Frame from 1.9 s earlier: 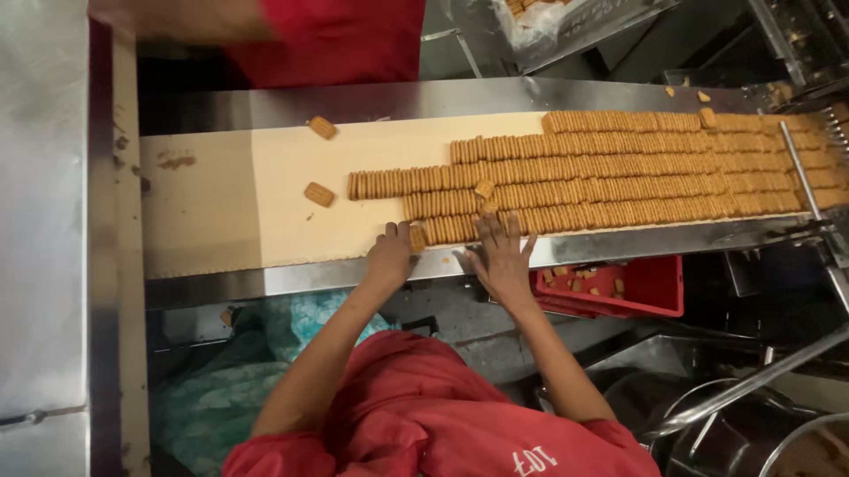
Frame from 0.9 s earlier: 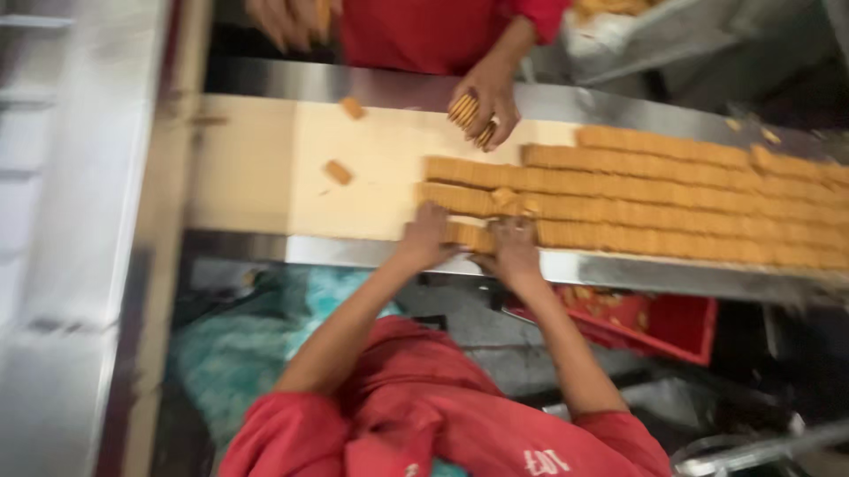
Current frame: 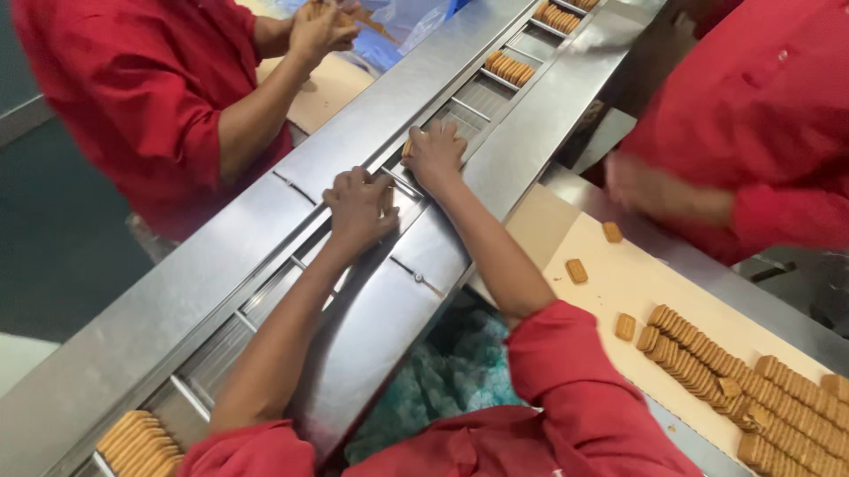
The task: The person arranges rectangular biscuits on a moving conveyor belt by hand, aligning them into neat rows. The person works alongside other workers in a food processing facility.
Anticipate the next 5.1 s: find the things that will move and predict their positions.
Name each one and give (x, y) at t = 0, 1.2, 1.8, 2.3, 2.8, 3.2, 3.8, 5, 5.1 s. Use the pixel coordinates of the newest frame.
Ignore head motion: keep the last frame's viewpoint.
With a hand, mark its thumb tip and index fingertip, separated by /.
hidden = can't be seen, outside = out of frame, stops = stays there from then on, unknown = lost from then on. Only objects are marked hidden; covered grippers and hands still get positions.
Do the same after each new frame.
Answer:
stack of rectangular biscuits: (679, 363) (678, 362) (687, 376) (623, 296) (395, 185) (406, 177) hidden hidden hidden
stack of rectangular biscuits: hidden hidden hidden hidden hidden hidden (727, 427) (694, 429) (700, 410)
left hand: (396, 214)/(391, 184) (597, 342)/(589, 300) (630, 377)/(642, 343) (612, 310)/(612, 269) (382, 244)/(376, 216) (415, 214)/(416, 189) (676, 420)/(703, 387) (689, 439)/(693, 397) (693, 419)/(697, 374)
right hand: (403, 164)/(413, 132) (754, 408)/(776, 394) (683, 408)/(709, 378) (611, 313)/(631, 279) (391, 201)/(395, 165) (401, 163)/(418, 137) (725, 458)/(811, 467) (677, 440)/(705, 402) (680, 425)/(711, 391)

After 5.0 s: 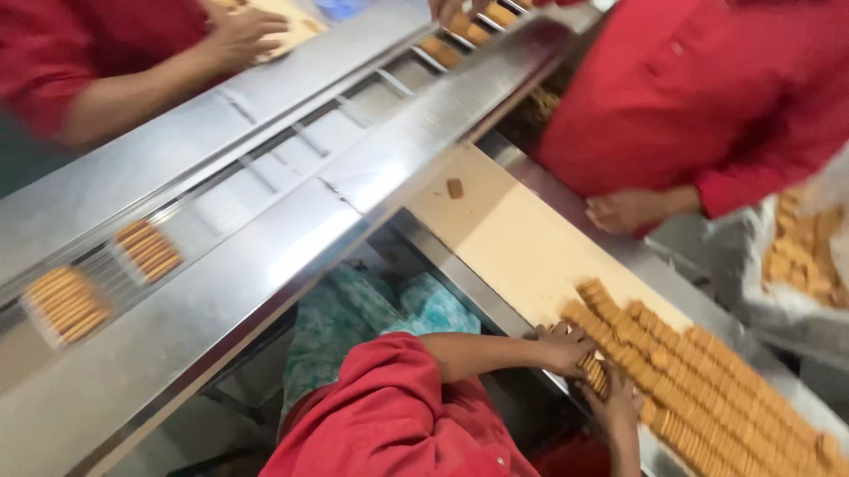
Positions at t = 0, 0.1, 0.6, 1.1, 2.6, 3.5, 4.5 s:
stack of rectangular biscuits: (594, 374) (601, 354) (372, 126) (369, 103) hidden hidden hidden
stack of rectangular biscuits: hidden hidden hidden hidden (543, 340) (314, 119) hidden
left hand: (589, 381)/(600, 349) (594, 362)/(605, 326) (303, 181)/(304, 152) (263, 210)/(267, 196) (537, 360)/(545, 327) (228, 225)/(225, 198) (524, 345)/(547, 301)
right hand: (579, 381)/(608, 351) (581, 364)/(613, 338) (366, 150)/(374, 113) (352, 99)/(384, 84) (533, 351)/(558, 329) (313, 141)/(324, 110) (593, 393)/(657, 404)

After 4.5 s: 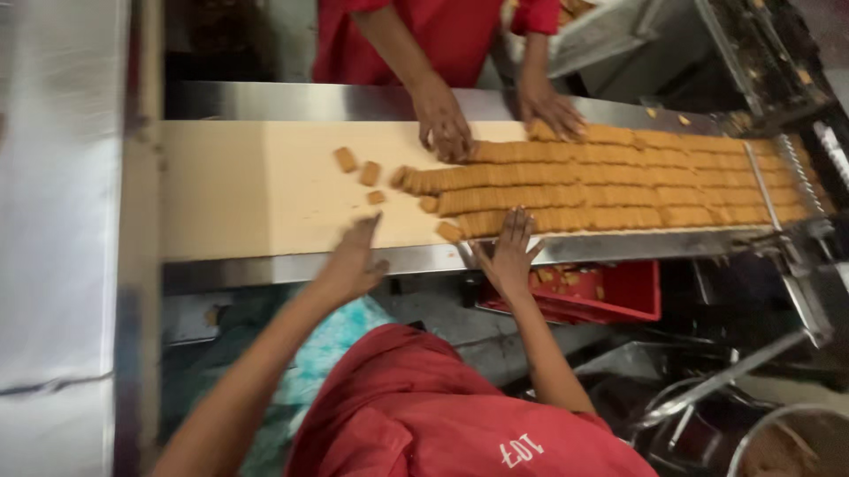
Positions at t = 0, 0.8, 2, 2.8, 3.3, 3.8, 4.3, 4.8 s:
stack of rectangular biscuits: (484, 224) (446, 238) outside hidden hidden hidden hidden hidden
stack of rectangular biscuits: hidden hidden hidden (379, 248) (436, 246) (407, 267) outside outside
left hand: (389, 264)/(376, 211) (406, 239)/(409, 222) outside (265, 256)/(256, 222) (414, 266)/(414, 230) (412, 276)/(403, 242) (26, 371)/outside outside
right hand: (469, 240)/(514, 208) (464, 255)/(472, 221) outside (253, 263)/(263, 205) (441, 268)/(463, 234) (400, 279)/(414, 243) (17, 377)/outside outside

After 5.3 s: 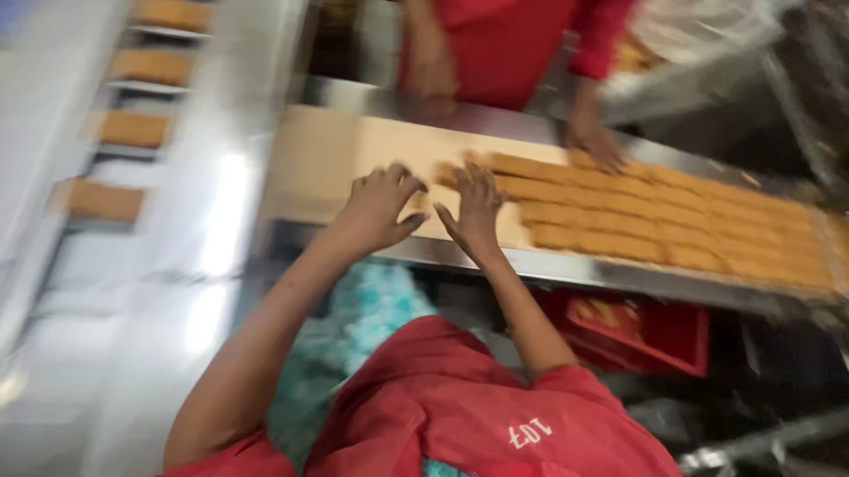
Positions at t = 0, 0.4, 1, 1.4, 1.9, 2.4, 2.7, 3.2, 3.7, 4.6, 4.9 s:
stack of rectangular biscuits: hidden (577, 250) (554, 258) (538, 245) (256, 181) (136, 147) hidden hidden hidden hidden hidden
stack of rectangular biscuits: hidden hidden hidden hidden hidden hidden hidden (508, 234) (502, 251) (219, 195) (82, 174)
left hand: (421, 220)/(420, 193) (551, 275)/(556, 236) (539, 272)/(538, 240) (546, 258)/(534, 218) (209, 266)/(191, 228) (164, 208)/(146, 183) (185, 127)/(165, 96) (489, 255)/(494, 220) (488, 268)/(492, 233) (214, 239)/(192, 197) (82, 341)/(46, 299)
right hand: (437, 209)/(459, 173) (567, 271)/(618, 249) (559, 274)/(567, 244) (532, 258)/(538, 221) (254, 216)/(235, 159) (141, 160)/(158, 122) (224, 120)/(229, 89) (505, 249)/(549, 222) (509, 269)/(522, 234) (243, 206)/(231, 156) (79, 198)/(71, 151)

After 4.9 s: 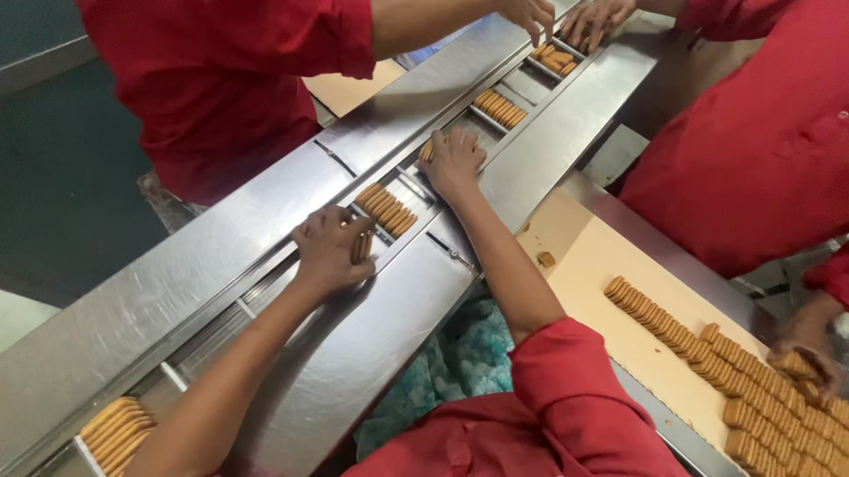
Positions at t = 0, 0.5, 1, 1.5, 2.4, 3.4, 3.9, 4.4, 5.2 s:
stack of rectangular biscuits: (646, 313) (646, 313) (651, 358) (610, 334) (476, 180) hidden hidden hidden hidden
stack of rectangular biscuits: hidden hidden hidden hidden hidden (732, 449) outside (698, 446) (676, 334)
left hand: (372, 266)/(373, 224) (462, 229)/(470, 189) (630, 365)/(648, 323) (603, 354)/(607, 321) (451, 229)/(447, 205) (650, 371)/(671, 348) (718, 474)/(728, 461) (666, 449)/(690, 416) (669, 355)/(675, 300)
right hand: (416, 166)/(435, 135) (576, 286)/(582, 264) (671, 397)/(706, 378) (617, 367)/(638, 332) (471, 198)/(486, 159) (688, 422)/(759, 429) outside (697, 464)/(728, 443) (666, 356)/(697, 324)

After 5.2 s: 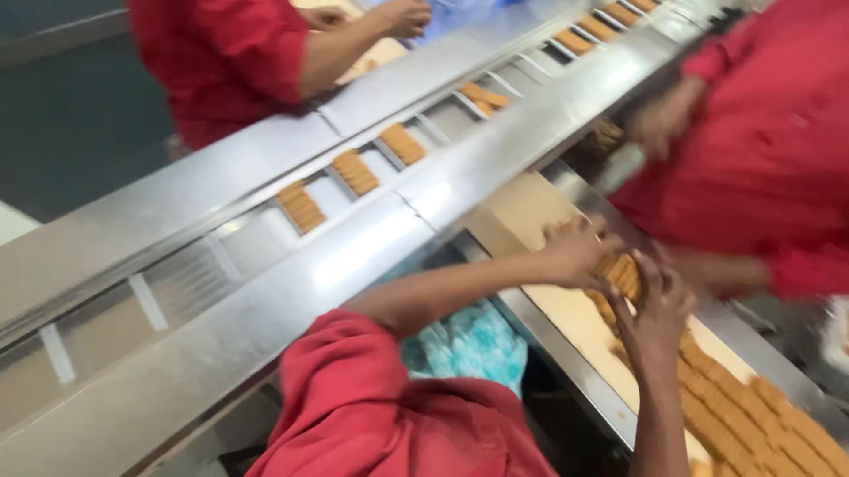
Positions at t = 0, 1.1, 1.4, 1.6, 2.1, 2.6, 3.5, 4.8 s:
stack of rectangular biscuits: (618, 274) (290, 254) hidden hidden hidden hidden hidden hidden
stack of rectangular biscuits: hidden hidden (644, 358) (644, 358) (637, 369) (616, 361) (188, 277) hidden
left hand: (612, 296)/(622, 247) (303, 272)/(301, 263) (444, 232)/(454, 221) (559, 330)/(587, 308) (597, 372)/(615, 346) (604, 372)/(603, 337) (210, 302)/(204, 279) (571, 339)/(583, 311)
right hand: (607, 295)/(635, 262) (359, 208)/(356, 205) (534, 340)/(562, 311) (596, 389)/(651, 381) (612, 388)/(656, 373) (591, 368)/(615, 345) (247, 293)/(241, 284) (595, 352)/(626, 330)

